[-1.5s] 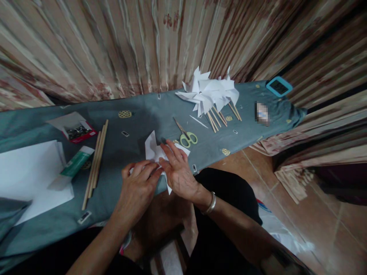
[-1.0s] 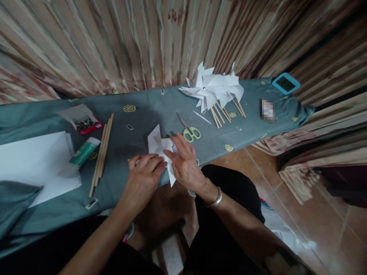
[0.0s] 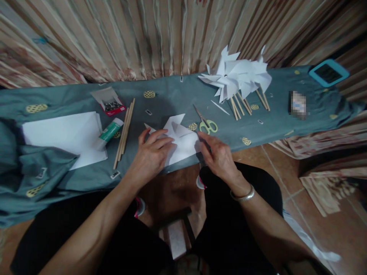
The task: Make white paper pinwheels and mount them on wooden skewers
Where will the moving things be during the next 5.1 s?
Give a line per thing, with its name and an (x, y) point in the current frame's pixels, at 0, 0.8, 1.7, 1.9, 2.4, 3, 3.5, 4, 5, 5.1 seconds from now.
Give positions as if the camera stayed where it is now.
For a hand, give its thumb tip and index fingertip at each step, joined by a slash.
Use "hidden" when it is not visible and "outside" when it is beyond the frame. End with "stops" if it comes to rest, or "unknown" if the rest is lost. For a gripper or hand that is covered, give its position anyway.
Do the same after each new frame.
white paper pinwheel: (177, 141) (174, 141) (170, 140) (169, 139) (169, 139) (169, 139) (169, 140) (167, 140) (169, 156) (170, 156)
left hand: (167, 150)/(177, 149) (175, 162)/(177, 160) (173, 163)/(181, 154) (173, 162)/(178, 154) (172, 161)/(176, 154) (172, 161)/(177, 155) (173, 162)/(177, 156) (161, 154)/(156, 139) (170, 155)/(172, 154) (174, 158)/(172, 154)
right hand: (201, 144)/(196, 134) (200, 149)/(188, 139) (178, 144)/(176, 144) (177, 143)/(175, 140) (179, 144)/(175, 142) (178, 146)/(173, 146) (178, 148)/(173, 147) (178, 153)/(172, 148) (184, 164)/(174, 161) (185, 166)/(173, 160)

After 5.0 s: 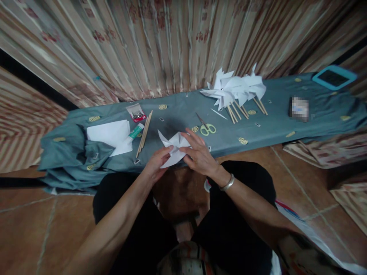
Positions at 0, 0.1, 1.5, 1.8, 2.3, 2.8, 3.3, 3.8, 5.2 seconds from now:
white paper pinwheel: (174, 148) (174, 148) (172, 129) (177, 132) (179, 135) (180, 135) (178, 136) (138, 121) (82, 123)
left hand: (175, 147)/(176, 147) (177, 147)/(176, 146) (171, 130)/(169, 128) (175, 134)/(173, 131) (178, 136)/(177, 131) (180, 139)/(178, 133) (178, 140)/(176, 136) (142, 124)/(139, 122) (87, 124)/(82, 124)
right hand: (185, 155)/(178, 152) (186, 156)/(177, 151) (186, 139)/(188, 126) (182, 133)/(187, 126) (178, 137)/(185, 130) (180, 137)/(183, 132) (177, 139)/(181, 134) (178, 129)/(182, 128) (134, 116)/(134, 117)

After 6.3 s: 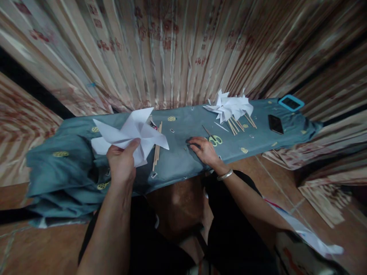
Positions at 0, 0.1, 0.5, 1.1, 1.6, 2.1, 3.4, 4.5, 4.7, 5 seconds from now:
white paper pinwheel: (136, 137) (140, 136) (151, 135) (159, 136) (177, 136) (185, 136) (186, 139) (184, 140) (185, 140) (189, 143)
left hand: (142, 138)/(134, 139) (146, 138)/(138, 139) (155, 137)/(148, 137) (162, 137)/(157, 136) (178, 139)/(175, 138) (188, 140)/(185, 139) (188, 142)/(185, 143) (187, 143)/(183, 140) (189, 142)/(183, 138) (191, 146)/(185, 144)
right hand: (189, 146)/(185, 144) (188, 147)/(184, 145) (187, 150)/(183, 147) (187, 149)/(184, 151) (189, 142)/(188, 142) (191, 142)/(190, 142) (191, 144)/(191, 143) (190, 143)/(193, 141) (194, 139)/(195, 132) (194, 145)/(193, 144)

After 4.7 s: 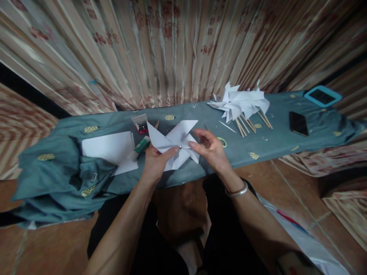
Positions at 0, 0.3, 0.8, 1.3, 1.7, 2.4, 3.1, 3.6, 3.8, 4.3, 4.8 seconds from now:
white paper pinwheel: (178, 145) (182, 149) (182, 151) (183, 151) (183, 151) (182, 151) (181, 150) (182, 151) (183, 150) (182, 153) (201, 148)
metal thumbtack: (181, 147) (184, 151) (183, 152) (184, 152) (185, 153) (184, 153) (183, 152) (183, 153) (183, 152) (183, 155) hidden
left hand: (181, 148)/(177, 142) (184, 152)/(180, 148) (184, 153)/(179, 149) (183, 154)/(179, 151) (184, 154)/(180, 152) (183, 154)/(177, 153) (182, 152)/(175, 152) (182, 155)/(178, 149) (182, 155)/(178, 152) (183, 156)/(179, 153) (159, 143)/(160, 137)
right hand: (188, 145)/(191, 135) (186, 152)/(187, 150) (184, 153)/(186, 151) (184, 155)/(184, 151) (185, 156)/(184, 152) (184, 156)/(184, 154) (183, 155)/(184, 152) (182, 155)/(184, 152) (184, 153)/(184, 151) (183, 156)/(182, 153) (205, 148)/(202, 146)

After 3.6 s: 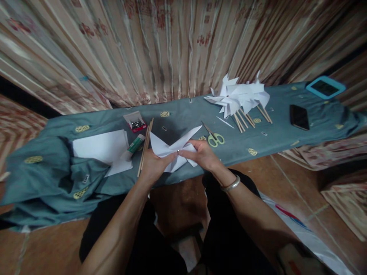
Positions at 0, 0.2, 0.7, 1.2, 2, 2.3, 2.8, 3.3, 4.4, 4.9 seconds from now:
white paper pinwheel: (177, 150) (178, 149) (177, 152) (196, 146) (214, 147) (213, 149) (207, 151) (229, 149) (239, 152) (239, 154)
wooden skewer: hidden hidden hidden hidden (146, 135) (146, 136) (168, 138) (204, 145) (204, 156) (199, 159)
left hand: (177, 153)/(173, 148) (177, 154)/(173, 150) (177, 155)/(174, 152) (153, 142)/(154, 135) (148, 141)/(148, 140) (148, 143)/(148, 142) (164, 146)/(167, 144) (194, 158)/(192, 163) (201, 164)/(195, 173) (196, 164)/(195, 169)
right hand: (177, 154)/(179, 151) (179, 152)/(179, 150) (177, 156)/(177, 152) (200, 147)/(197, 144) (221, 149)/(215, 147) (219, 151)/(212, 147) (215, 154)/(210, 151) (242, 150)/(238, 146) (244, 151)/(250, 147) (244, 154)/(251, 147)

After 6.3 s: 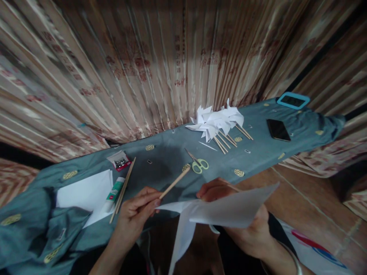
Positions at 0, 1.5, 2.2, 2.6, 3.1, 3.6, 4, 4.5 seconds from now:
white paper pinwheel: (198, 211) (202, 205) (175, 181) (156, 196) (156, 196) (155, 200) (158, 197) (161, 195)
wooden skewer: (162, 196) (173, 209) (161, 224) (156, 249) (160, 246) (162, 244) stops
left hand: (162, 200)/(166, 199) (170, 218)/(168, 217) (170, 220)/(170, 210) (163, 237)/(158, 232) (164, 234)/(160, 231) (164, 232)/(160, 230) (164, 232)/(161, 230) (164, 233)/(164, 229)
right hand: (217, 209)/(206, 206) (211, 203)/(208, 200) (173, 180)/(176, 181) (156, 194)/(162, 193) (159, 193)/(160, 178) (157, 194)/(156, 195) (157, 194)/(155, 188) (157, 195)/(153, 168)

